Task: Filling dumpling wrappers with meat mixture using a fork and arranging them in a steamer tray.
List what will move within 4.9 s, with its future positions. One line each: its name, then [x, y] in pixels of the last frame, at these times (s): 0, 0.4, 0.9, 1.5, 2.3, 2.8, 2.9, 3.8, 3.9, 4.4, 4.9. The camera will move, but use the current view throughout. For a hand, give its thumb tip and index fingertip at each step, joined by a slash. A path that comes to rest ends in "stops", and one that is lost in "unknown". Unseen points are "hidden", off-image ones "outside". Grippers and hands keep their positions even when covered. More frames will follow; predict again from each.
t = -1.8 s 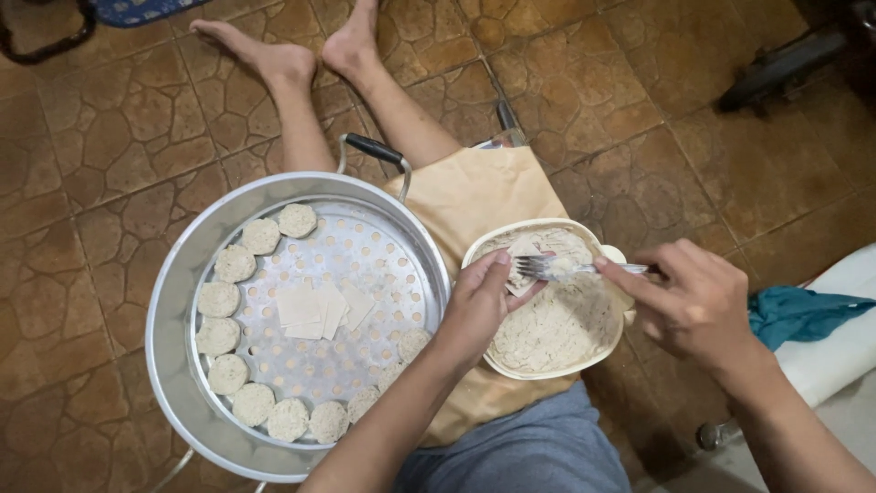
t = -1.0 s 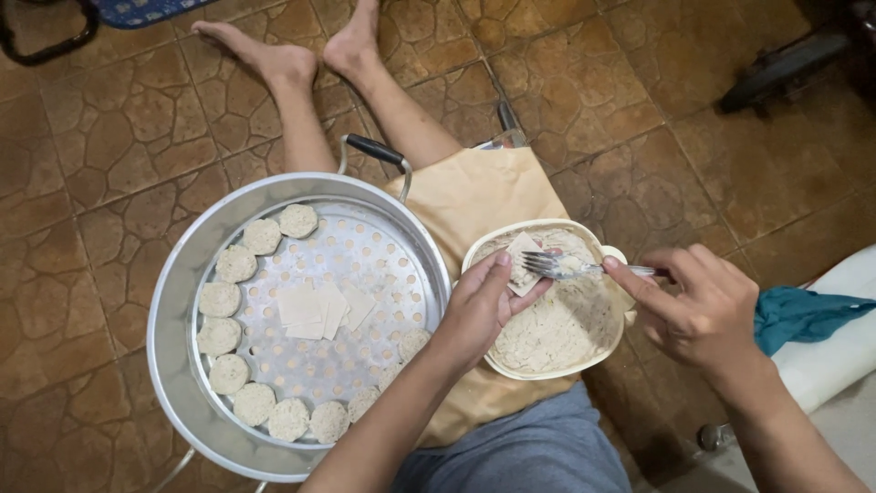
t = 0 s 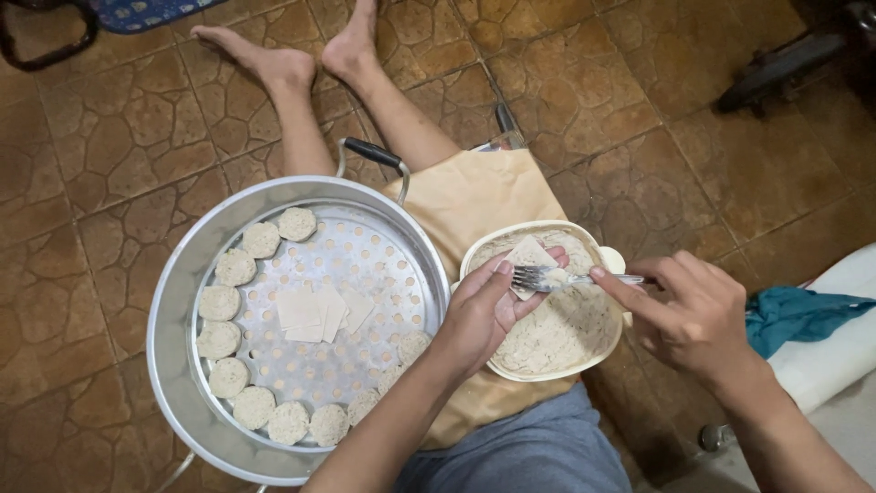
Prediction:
metal fork: [586, 279] [603, 273] [613, 266] [599, 266] [578, 283] [575, 293] [576, 294] [586, 267] [588, 268] [603, 273] [609, 281]
dumpling wrapper with meat filling: [528, 266] [524, 263] [516, 261] [490, 244] [488, 245] [489, 246] [489, 245] [525, 277] [527, 280] [539, 294] [525, 274]
left hand: [510, 269]/[540, 249] [505, 267]/[530, 244] [496, 258]/[526, 241] [470, 237]/[502, 228] [469, 239]/[500, 229] [470, 238]/[503, 232] [469, 238]/[501, 230] [503, 250]/[536, 253] [511, 257]/[551, 264] [528, 276]/[557, 281] [512, 268]/[536, 255]
right hand: [638, 293]/[599, 269] [661, 286]/[621, 262] [677, 288]/[636, 258] [627, 270]/[631, 268] [606, 286]/[592, 272] [600, 291]/[595, 280] [602, 291]/[595, 280] [645, 276]/[598, 258] [644, 275]/[598, 263] [659, 280]/[620, 265] [671, 296]/[630, 276]

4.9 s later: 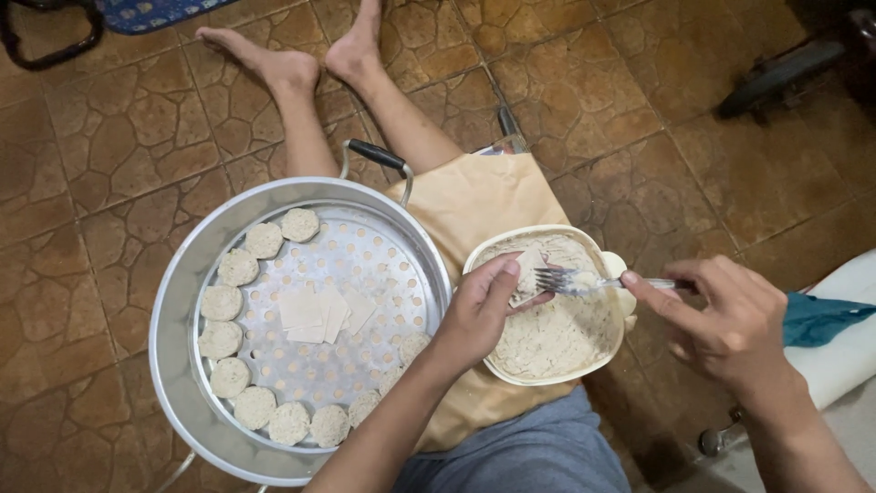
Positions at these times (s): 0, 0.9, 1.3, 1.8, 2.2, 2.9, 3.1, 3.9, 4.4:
metal fork: [610, 282] [624, 278] [595, 286] [606, 278] [598, 278] [590, 282] [600, 274] stops
left hand: [513, 269]/[538, 256] [503, 260]/[531, 250] [512, 272]/[524, 258] [502, 262]/[526, 256] [507, 268]/[522, 256] [508, 268]/[519, 255] [503, 266]/[520, 253] [501, 260]/[530, 241] [509, 264]/[536, 251]
right hand: [672, 298]/[631, 277] [671, 295]/[646, 277] [653, 304]/[612, 278] [652, 296]/[627, 275] [657, 283]/[613, 269] [644, 283]/[604, 276] [652, 296]/[617, 268] stops

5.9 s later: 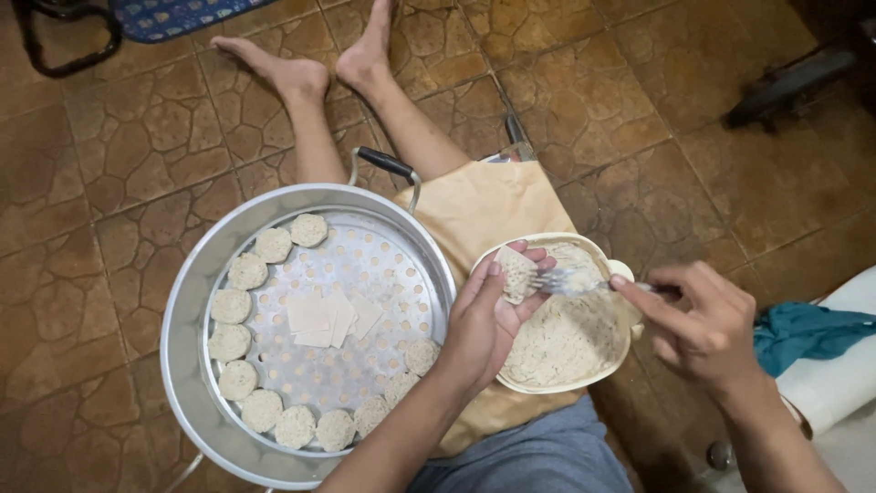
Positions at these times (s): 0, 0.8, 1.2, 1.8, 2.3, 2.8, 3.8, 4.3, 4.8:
metal fork: [605, 285] [585, 297] [598, 288] [581, 302] [589, 295] [574, 297] [596, 277] [592, 286] [573, 269]
dumpling wrapper with meat filling: [516, 274] [502, 271] [512, 276] [504, 277] [503, 278] [513, 280] [475, 265] [476, 265] [500, 277]
left hand: [498, 268]/[521, 245] [501, 272]/[508, 245] [508, 274]/[520, 239] [502, 268]/[516, 249] [488, 263]/[509, 247] [505, 270]/[528, 251] [450, 245]/[481, 226] [452, 246]/[484, 226] [465, 249]/[514, 236]
right hand: [653, 303]/[619, 280] [635, 321]/[603, 292] [656, 300]/[616, 280] [616, 322]/[589, 296] [641, 328]/[603, 290] [634, 315]/[581, 290] [613, 278]/[624, 281] [612, 286]/[611, 274] [637, 291]/[583, 265]

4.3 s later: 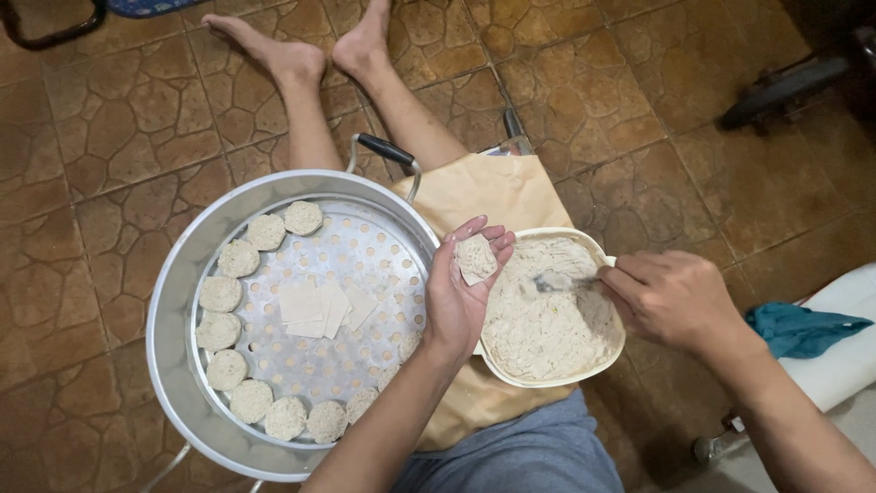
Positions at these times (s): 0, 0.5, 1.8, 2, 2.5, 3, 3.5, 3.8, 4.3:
metal fork: [590, 281] [572, 263] [595, 286] [590, 287] [606, 289] [614, 280] [591, 291] [604, 280] [600, 279]
dumpling wrapper with meat filling: [475, 257] [499, 270] [529, 286] [526, 287] [523, 282] [522, 285] [522, 281] [517, 277] [511, 272]
left hand: [451, 237]/[484, 218] [465, 241]/[514, 229] [519, 272]/[551, 250] [516, 269]/[548, 254] [511, 270]/[543, 246] [511, 270]/[544, 253] [512, 269]/[542, 246] [508, 268]/[533, 242] [502, 262]/[527, 235]
right hand: [610, 281]/[609, 269] [635, 286]/[583, 260] [646, 291]/[608, 279] [644, 295]/[603, 281] [666, 298]/[625, 282] [669, 310]/[634, 278] [653, 300]/[603, 284] [672, 311]/[624, 278] [671, 311]/[621, 275]

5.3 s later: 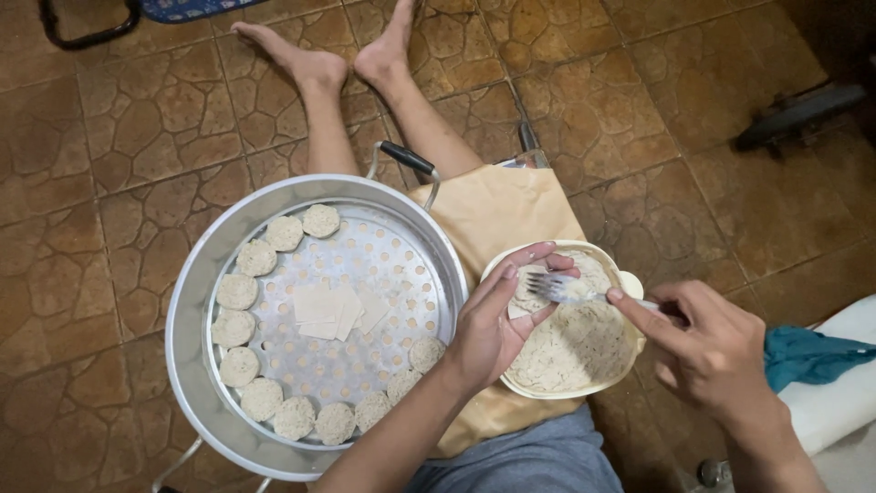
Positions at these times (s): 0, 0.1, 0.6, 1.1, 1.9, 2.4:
metal fork: [600, 296] [598, 299] [586, 301] [581, 303] [592, 304] [580, 311]
dumpling wrapper with meat filling: [528, 289] [528, 290] [529, 290] [527, 292] [508, 292] [510, 291]
left hand: [516, 271]/[550, 246] [514, 270]/[551, 248] [508, 265]/[554, 250] [511, 268]/[547, 251] [496, 255]/[539, 255] [498, 257]/[534, 258]
right hand: [660, 322]/[618, 291] [665, 329]/[613, 293] [648, 317]/[600, 296] [636, 318]/[592, 298] [660, 329]/[611, 300] [641, 326]/[594, 306]

